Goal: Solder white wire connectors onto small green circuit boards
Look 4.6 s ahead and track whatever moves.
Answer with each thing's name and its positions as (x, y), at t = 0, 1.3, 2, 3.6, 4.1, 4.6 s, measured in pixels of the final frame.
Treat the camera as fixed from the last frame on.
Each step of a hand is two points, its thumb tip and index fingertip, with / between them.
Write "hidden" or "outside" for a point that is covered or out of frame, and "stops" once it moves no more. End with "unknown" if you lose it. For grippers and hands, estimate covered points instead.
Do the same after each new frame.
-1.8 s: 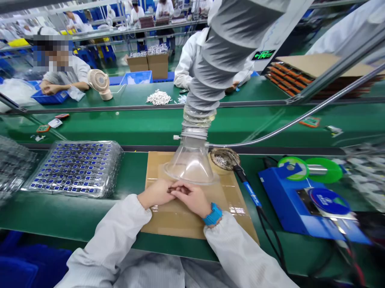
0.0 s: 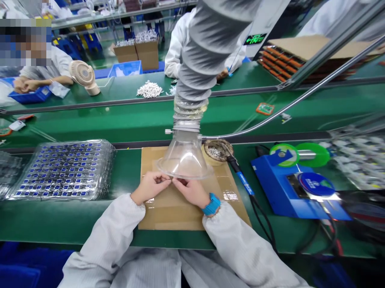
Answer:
blue soldering iron: (242, 179) (242, 179) (248, 182) (254, 188) (251, 186) (267, 187)
green circuit board with orange frame: (265, 109) (265, 109) (265, 109) (265, 109) (268, 65) (179, 131)
left hand: (171, 182)/(171, 183) (171, 185)/(170, 186) (84, 183)/(90, 178) unknown
right hand: (173, 179)/(171, 182) (172, 183)/(173, 187) (240, 168)/(239, 170) (244, 175)/(242, 171) (239, 177)/(239, 172) (254, 174)/(252, 170)

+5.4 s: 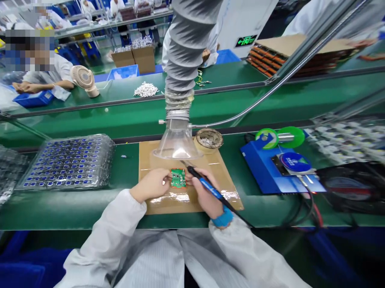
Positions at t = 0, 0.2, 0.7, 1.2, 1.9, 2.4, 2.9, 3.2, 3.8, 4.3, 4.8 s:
blue soldering iron: (208, 186) (192, 184) (194, 181) (194, 181) (214, 195) (210, 195) (210, 195) (208, 196) (207, 196) (207, 198) (214, 194)
green circuit board with orange frame: (178, 178) (175, 175) (174, 161) (173, 161) (180, 167) stops
left hand: (166, 183)/(171, 183) (170, 175)/(171, 180) (175, 176)/(175, 184) (173, 175)/(173, 180) (169, 175)/(169, 180) stops
right hand: (194, 177)/(194, 171) (180, 180)/(180, 171) (177, 176)/(180, 170) (175, 175)/(178, 170) (198, 188)/(198, 185) (194, 188)/(195, 184) (194, 187)/(195, 184) (192, 188)/(193, 185) (192, 188)/(192, 185) (192, 189)/(192, 186) (199, 187)/(201, 184)

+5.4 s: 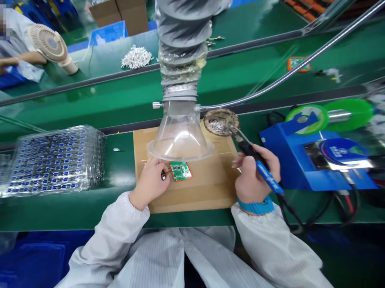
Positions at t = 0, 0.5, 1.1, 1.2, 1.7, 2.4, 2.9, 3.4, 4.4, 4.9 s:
blue soldering iron: (261, 166) (273, 180) (260, 197) (257, 197) (246, 187) (247, 189) (252, 179) (252, 177) (255, 180) (228, 185)
green circuit board with orange frame: (180, 170) (134, 113) (8, 124) stops
green circuit board with orange frame: (298, 64) (298, 64) (298, 64) (298, 64) (298, 64) (298, 64) (298, 64) (298, 64) (221, 152) (180, 198)
tiny blue component: (116, 150) (124, 153) (135, 159) (142, 161) (149, 166) (149, 169) hidden hidden hidden hidden
left hand: (168, 174)/(168, 177) (121, 124)/(116, 120) (137, 157)/(139, 160) (144, 161)/(145, 160) (155, 166)/(156, 162) (155, 168)/(151, 168) (142, 141)/(137, 140) (199, 96)/(207, 90) unknown
right hand: (248, 156)/(252, 147) (251, 168)/(256, 158) (236, 181)/(243, 176) (232, 181)/(239, 176) (227, 175)/(230, 170) (226, 176)/(231, 172) (232, 166)/(234, 162) (232, 164)/(235, 159) (231, 167)/(236, 163) (211, 176)/(211, 167)

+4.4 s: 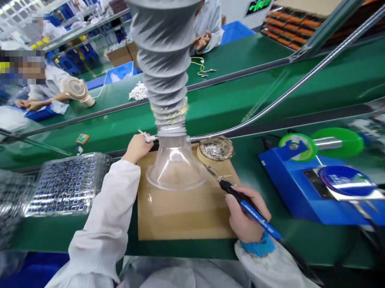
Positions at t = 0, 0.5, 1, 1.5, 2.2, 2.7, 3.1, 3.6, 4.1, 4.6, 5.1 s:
blue soldering iron: (250, 209) (223, 213) (191, 215) (201, 217) (202, 218) (200, 213) (226, 223) (220, 230) stops
green circuit board with orange frame: (188, 198) (173, 218) (170, 201) (173, 207) (173, 203) (176, 201) (177, 199) (177, 197) (176, 195) stops
right hand: (226, 194)/(230, 190) (206, 203)/(207, 193) (179, 207)/(175, 193) (179, 210)/(184, 197) (178, 206)/(182, 197) (185, 205)/(186, 192) (207, 211)/(205, 203) (200, 216)/(199, 211) stops

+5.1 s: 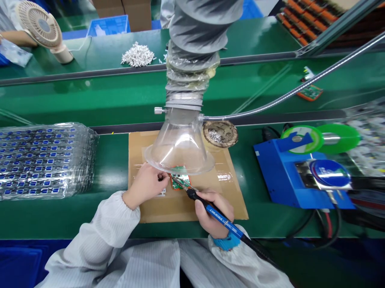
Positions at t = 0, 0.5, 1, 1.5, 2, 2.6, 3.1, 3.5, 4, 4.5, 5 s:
blue soldering iron: (215, 214) (217, 214) (215, 212) (218, 215) (212, 219) (207, 221) (229, 211) (240, 197) stops
green circuit board with orange frame: (180, 178) (180, 178) (180, 178) (180, 178) (181, 178) (182, 178) (182, 179) (180, 178) (178, 176) (151, 171) (127, 111)
left hand: (166, 177)/(165, 181) (166, 176)/(163, 182) (166, 176)/(162, 182) (166, 176)/(164, 182) (166, 176)/(165, 181) (166, 176)/(163, 182) (165, 175)/(162, 181) (165, 176)/(161, 182) (163, 178)/(162, 184) (151, 170)/(146, 172) (122, 106)/(116, 104)
right hand: (196, 199)/(196, 197) (197, 199)/(197, 196) (196, 198)/(196, 197) (199, 200)/(199, 198) (194, 202)/(194, 199) (190, 202)/(190, 200) (209, 197)/(210, 195) (225, 185)/(222, 185) (222, 184)/(219, 185) (220, 183)/(216, 183) (224, 184)/(219, 184)

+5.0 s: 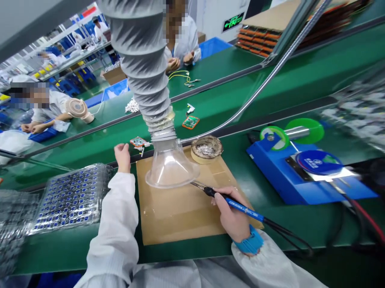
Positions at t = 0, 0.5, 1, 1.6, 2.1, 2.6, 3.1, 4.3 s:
blue soldering iron: (232, 203) (237, 210) (239, 210) (234, 211) (219, 213) (196, 218) (201, 212) (229, 220)
green circuit board with orange frame: (138, 143) (124, 139) stops
green circuit board with orange frame: (191, 122) (188, 118) (181, 156) (171, 206) (177, 204) (175, 202) (180, 199) (184, 199)
tiny blue component: hidden hidden hidden hidden (83, 221) (92, 212) (172, 201) hidden
left hand: (129, 145)/(125, 145) (186, 131)/(183, 121) (152, 145)/(146, 142) (164, 210)/(162, 199) (81, 225)/(84, 222) (88, 220)/(89, 220) (173, 202)/(171, 204) (172, 204)/(174, 211)
right hand: (216, 194)/(215, 195) (215, 197)/(215, 197) (218, 199)/(217, 198) (213, 199)/(217, 198) (199, 204)/(202, 195) (185, 214)/(182, 196) (190, 208)/(191, 191) (206, 209)/(206, 200)

